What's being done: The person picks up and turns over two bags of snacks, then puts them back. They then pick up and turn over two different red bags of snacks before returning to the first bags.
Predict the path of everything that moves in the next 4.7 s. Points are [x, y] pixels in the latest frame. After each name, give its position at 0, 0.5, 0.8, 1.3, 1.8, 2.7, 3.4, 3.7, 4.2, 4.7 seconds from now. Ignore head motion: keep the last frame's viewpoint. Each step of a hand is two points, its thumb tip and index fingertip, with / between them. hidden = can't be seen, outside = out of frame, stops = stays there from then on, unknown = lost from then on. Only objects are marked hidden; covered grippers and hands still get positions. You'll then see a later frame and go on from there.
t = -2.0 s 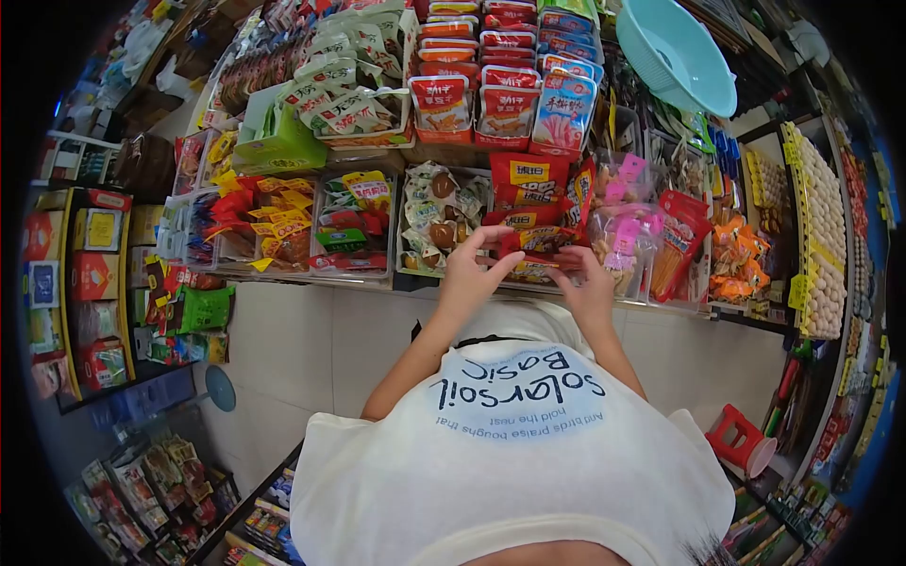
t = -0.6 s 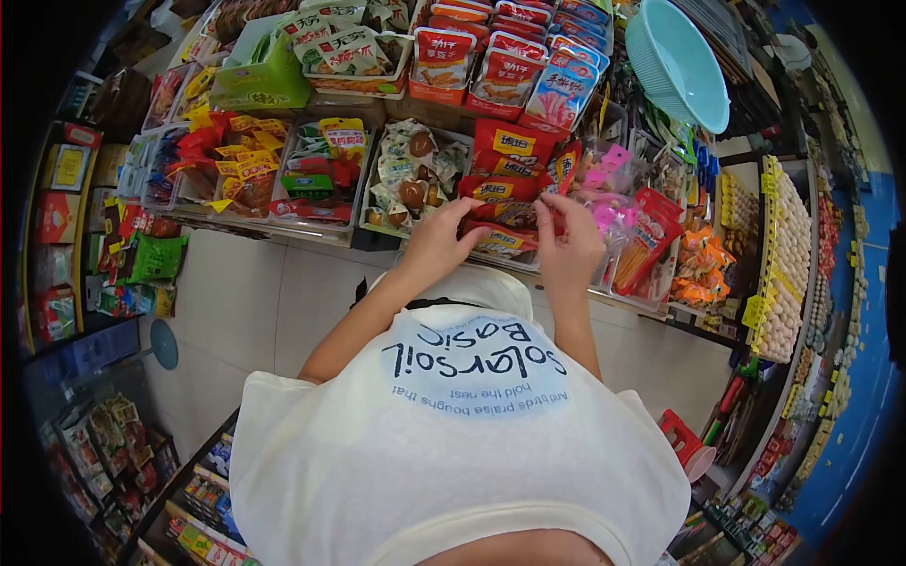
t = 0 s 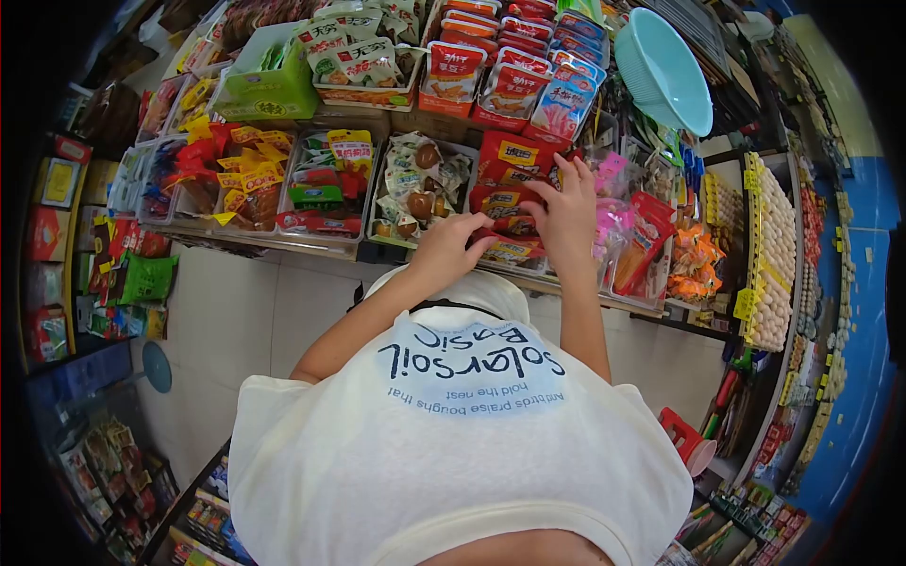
red and yellow rice cracker bag: [503, 202] [509, 184] [507, 186] [552, 191] [548, 232] [515, 200] [581, 193] [578, 192] [573, 191] [555, 194]
red and yellow rice cracker bag: [515, 224] [504, 208] [498, 208] [536, 207] [545, 201] [505, 183] [509, 191] [508, 189] [506, 187] [501, 186]
left hand: [493, 243]/[488, 226] [497, 248]/[496, 232] [493, 252]/[490, 237] [490, 247]/[487, 228] [476, 226]/[502, 211] [503, 229]/[497, 203] [488, 207]/[497, 194] [486, 205]/[494, 194] stops
right hand: [531, 203]/[535, 181] [526, 206]/[534, 183] [518, 205]/[527, 195] [591, 194]/[601, 191] [608, 212]/[609, 207] [550, 227]/[563, 214] [614, 215]/[612, 208] [608, 213]/[607, 205] [610, 210]/[606, 208] [595, 210]/[592, 206]

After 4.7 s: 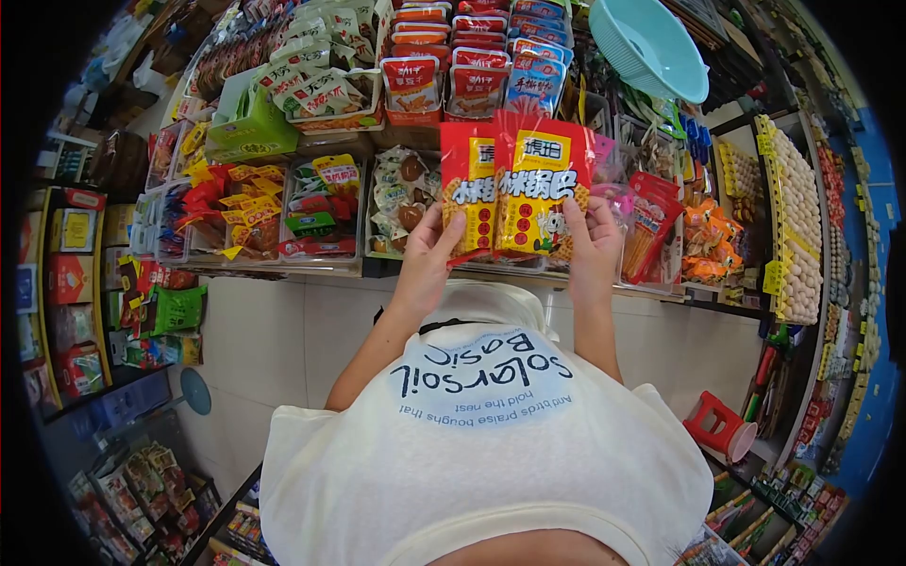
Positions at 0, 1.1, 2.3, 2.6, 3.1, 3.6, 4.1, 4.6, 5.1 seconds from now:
red and yellow rice cracker bag: [541, 188] [569, 154] hidden hidden hidden hidden hidden hidden hidden
red and yellow rice cracker bag: [471, 191] [415, 163] [505, 179] [495, 209] [502, 201] [501, 197] [516, 197] stops
left hand: [458, 216]/[464, 196] [405, 195]/[403, 179] [433, 209]/[426, 191] [449, 222]/[445, 203] [475, 230]/[456, 195] [477, 218]/[447, 181] [493, 214]/[479, 181] [478, 214]/[470, 188] [456, 223]/[457, 204]
right hand: [571, 201]/[569, 197] [581, 176]/[593, 166] [528, 192]/[535, 175] [521, 213]/[535, 209] [526, 220]/[540, 212] [522, 232]/[535, 216] [518, 253]/[517, 236] [523, 231]/[519, 223] [521, 232]/[519, 225]

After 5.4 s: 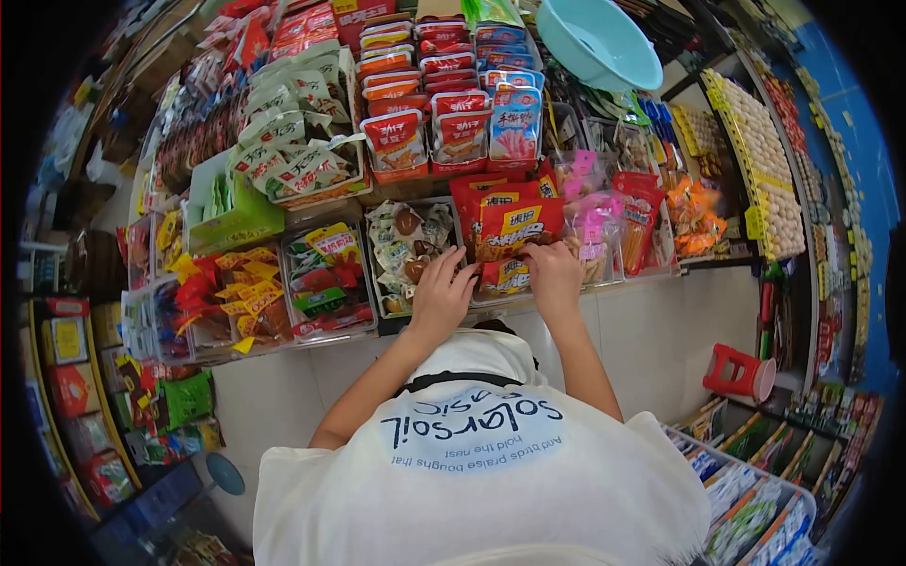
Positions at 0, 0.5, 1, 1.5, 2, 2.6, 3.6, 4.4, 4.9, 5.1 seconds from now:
red and yellow rice cracker bag: [517, 229] [517, 229] [517, 229] [517, 229] [520, 238] [554, 273] stops
red and yellow rice cracker bag: [546, 181] [546, 181] [546, 181] [546, 181] [546, 181] [549, 200] [572, 170] [556, 241] [541, 210] [557, 195]
left hand: [473, 282]/[475, 266] [470, 276]/[471, 266] [469, 262]/[468, 257] [467, 261]/[466, 255] [466, 266]/[467, 259] [466, 263]/[467, 256] [467, 261]/[467, 253] [545, 282]/[520, 253] [529, 256]/[527, 237] [562, 264]/[566, 236]
right hand: [527, 259]/[527, 253] [531, 269]/[532, 248] [527, 261]/[528, 254] [536, 259]/[535, 249] [538, 223]/[547, 191] [551, 237]/[558, 224] [625, 177]/[624, 163] [608, 195]/[598, 182] [556, 257]/[560, 204] [551, 242]/[539, 221]

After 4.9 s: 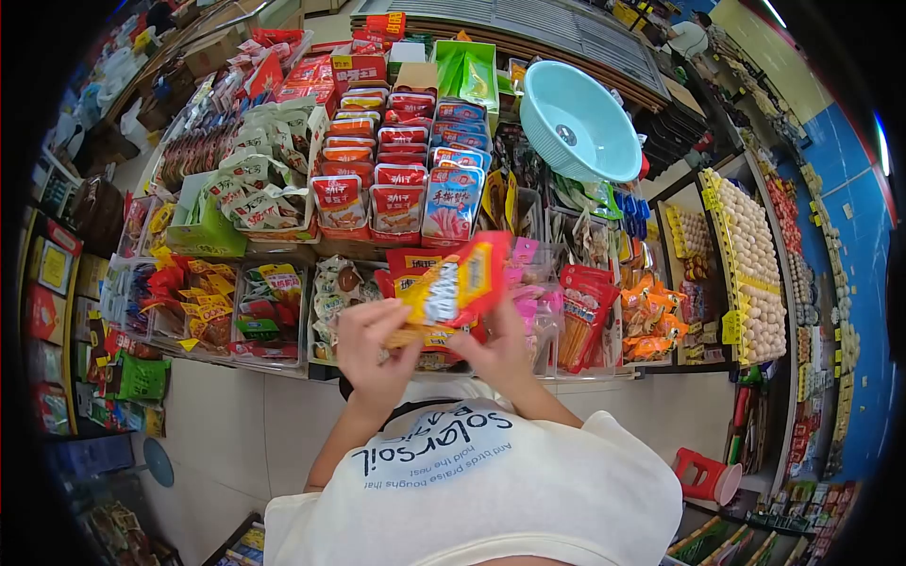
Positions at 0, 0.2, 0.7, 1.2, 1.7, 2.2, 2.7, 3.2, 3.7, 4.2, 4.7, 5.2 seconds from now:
red and yellow rice cracker bag: [450, 290] [474, 279] [467, 275] [458, 278] [407, 275] [392, 276] [404, 279] [407, 280] [488, 251] [442, 288] [442, 296] [438, 295]
left hand: [417, 331]/[404, 311] [453, 346]/[451, 318] [403, 314]/[401, 287] [426, 328]/[423, 305] [427, 341]/[412, 290] [380, 310]/[383, 287] [391, 317]/[388, 287] [395, 320]/[390, 288] [416, 327]/[404, 296] [412, 322]/[405, 302] [409, 328]/[409, 308] [421, 355]/[422, 322]
right hand: [444, 337]/[460, 286] [445, 322]/[443, 300] [476, 287]/[471, 265] [470, 291]/[464, 273] [412, 326]/[430, 267] [437, 304]/[450, 265] [435, 307]/[438, 281] [437, 306]/[438, 284] [491, 270]/[499, 247] [459, 292]/[459, 272] [462, 292]/[463, 275] [453, 291]/[454, 272]

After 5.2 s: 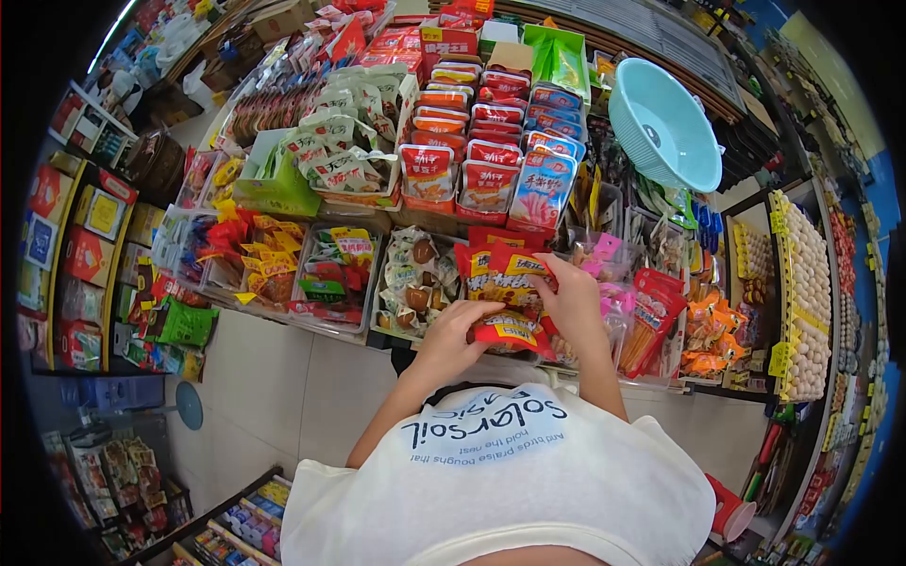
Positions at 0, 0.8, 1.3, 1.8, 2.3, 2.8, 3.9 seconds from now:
red and yellow rice cracker bag: [510, 330] [509, 313] [510, 312] [509, 313] [507, 310] [511, 291] [516, 315]
red and yellow rice cracker bag: [518, 280] [517, 281] [515, 285] [518, 280] [516, 272] [535, 262] [552, 287]
left hand: [492, 338]/[499, 305] [504, 318]/[497, 304] [501, 316]/[493, 303] [499, 315]/[493, 301] [500, 315]/[492, 303] [502, 295]/[485, 298] [473, 318]/[470, 304]
right hand: [535, 278]/[538, 259] [532, 289]/[536, 264] [531, 296]/[529, 273] [540, 287]/[540, 276] [535, 285]/[539, 264] [542, 278]/[549, 255] [585, 339]/[590, 329]

